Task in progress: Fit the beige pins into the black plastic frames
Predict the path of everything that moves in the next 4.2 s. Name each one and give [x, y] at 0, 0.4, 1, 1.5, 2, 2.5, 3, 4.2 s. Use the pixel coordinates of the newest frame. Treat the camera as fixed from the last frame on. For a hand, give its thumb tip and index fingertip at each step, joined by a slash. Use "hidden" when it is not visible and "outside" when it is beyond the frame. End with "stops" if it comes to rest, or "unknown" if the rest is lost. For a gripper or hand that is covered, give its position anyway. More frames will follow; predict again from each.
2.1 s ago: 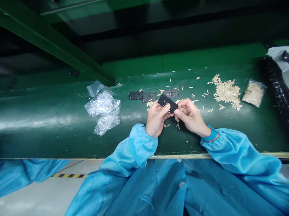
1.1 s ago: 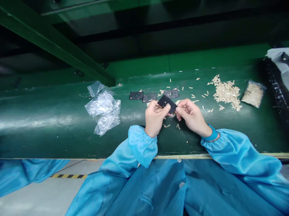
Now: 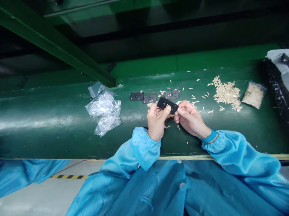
black plastic frame: [168, 106] [168, 105] [214, 54] stops
black plastic frame: [172, 95] [172, 95] [172, 95] [167, 93] [169, 105] [166, 105] [164, 109] [165, 108]
left hand: [172, 106]/[164, 107] [172, 106]/[164, 107] [168, 99]/[172, 92] [165, 96]/[166, 91] [168, 98]/[168, 96] [167, 98]/[167, 96] [171, 101]/[169, 97] [176, 106]/[171, 104]
right hand: [179, 109]/[180, 109] [177, 111]/[179, 110] [185, 98]/[183, 95] [193, 134]/[193, 134] [192, 140]/[192, 141] [190, 140]/[189, 142] [188, 140]/[187, 138] [170, 105]/[173, 104]

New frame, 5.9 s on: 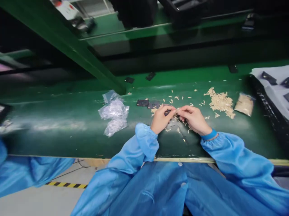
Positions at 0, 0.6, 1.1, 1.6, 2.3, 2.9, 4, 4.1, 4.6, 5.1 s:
left hand: [175, 110]/[175, 110] [175, 113]/[178, 113] [173, 112]/[175, 114] [175, 111]/[177, 111] [176, 113]/[175, 116] [175, 114]/[175, 116] [176, 119]/[174, 110] [176, 120]/[175, 110] [172, 108]/[172, 103] [173, 110]/[172, 111]
right hand: [177, 112]/[179, 112] [177, 111]/[179, 113] [177, 112]/[180, 113] [178, 111]/[180, 112] [179, 115]/[176, 115] [179, 116]/[175, 116] [177, 119]/[179, 121] [178, 119]/[180, 121] [178, 116]/[180, 115] [178, 117]/[179, 117]

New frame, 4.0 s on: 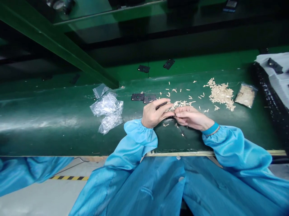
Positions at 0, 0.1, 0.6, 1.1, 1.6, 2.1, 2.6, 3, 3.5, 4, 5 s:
black plastic frame: [162, 106] [162, 106] [166, 102] [168, 104] [169, 104] [169, 105] [169, 105] [169, 104] [170, 105] [169, 104] [168, 102]
left hand: [174, 115]/[172, 105] [174, 115]/[172, 105] [170, 102]/[170, 97] [171, 105]/[170, 106] [170, 106]/[170, 106] [172, 106]/[171, 105] [172, 105]/[169, 108] [172, 105]/[171, 105] [171, 105]/[172, 105] [171, 104]/[171, 104] [171, 103]/[170, 103]
right hand: [175, 115]/[177, 117] [176, 115]/[178, 116] [176, 111]/[178, 110] [176, 112]/[177, 112] [176, 113]/[177, 113] [176, 113]/[176, 112] [175, 111]/[177, 111] [175, 110]/[178, 112] [176, 112]/[180, 113] [177, 108]/[178, 111] [180, 105]/[178, 109]

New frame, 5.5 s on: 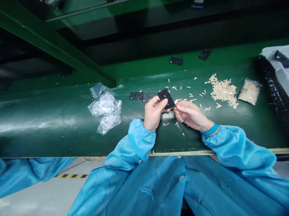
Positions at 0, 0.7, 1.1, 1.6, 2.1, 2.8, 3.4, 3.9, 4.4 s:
black plastic frame: [166, 99] [166, 100] [165, 100] [170, 103] [167, 102] [165, 101] [170, 104] [192, 52] [192, 52]
left hand: [169, 100]/[167, 99] [168, 101]/[167, 102] [167, 101]/[166, 102] [172, 103]/[172, 104] [169, 102]/[169, 104] [168, 101]/[166, 102] [173, 103]/[171, 102] [166, 100]/[168, 98] [120, 70]/[121, 69]
right hand: [176, 106]/[177, 111] [175, 109]/[178, 112] [174, 110]/[176, 111] [178, 104]/[179, 109] [171, 112]/[176, 110] [177, 103]/[177, 103] [174, 107]/[177, 108] [178, 99]/[176, 98] [181, 98]/[179, 99]

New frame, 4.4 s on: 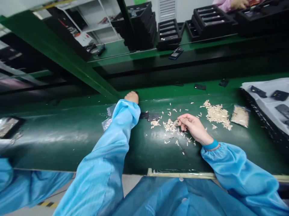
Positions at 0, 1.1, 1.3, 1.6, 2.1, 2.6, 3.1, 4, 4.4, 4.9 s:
black plastic frame: hidden [166, 123] [159, 121] [156, 124] [160, 132] [158, 133] [153, 129] [155, 126] stops
black plastic frame: [200, 87] [205, 86] [207, 86] [188, 99] [185, 110] stops
left hand: [133, 95]/[134, 95] [166, 122]/[167, 118] [163, 120]/[165, 116] [165, 120]/[166, 119] [169, 126]/[165, 122] [167, 127]/[169, 120] [170, 126]/[171, 121] [171, 127]/[167, 123] stops
right hand: [180, 118]/[178, 119] [207, 87]/[206, 84] [204, 85]/[205, 86] [189, 101]/[189, 99] [188, 151]/[188, 151] [184, 150]/[184, 152] [172, 125]/[171, 124] [172, 129]/[173, 129] [172, 131]/[174, 131] [173, 127]/[174, 129]

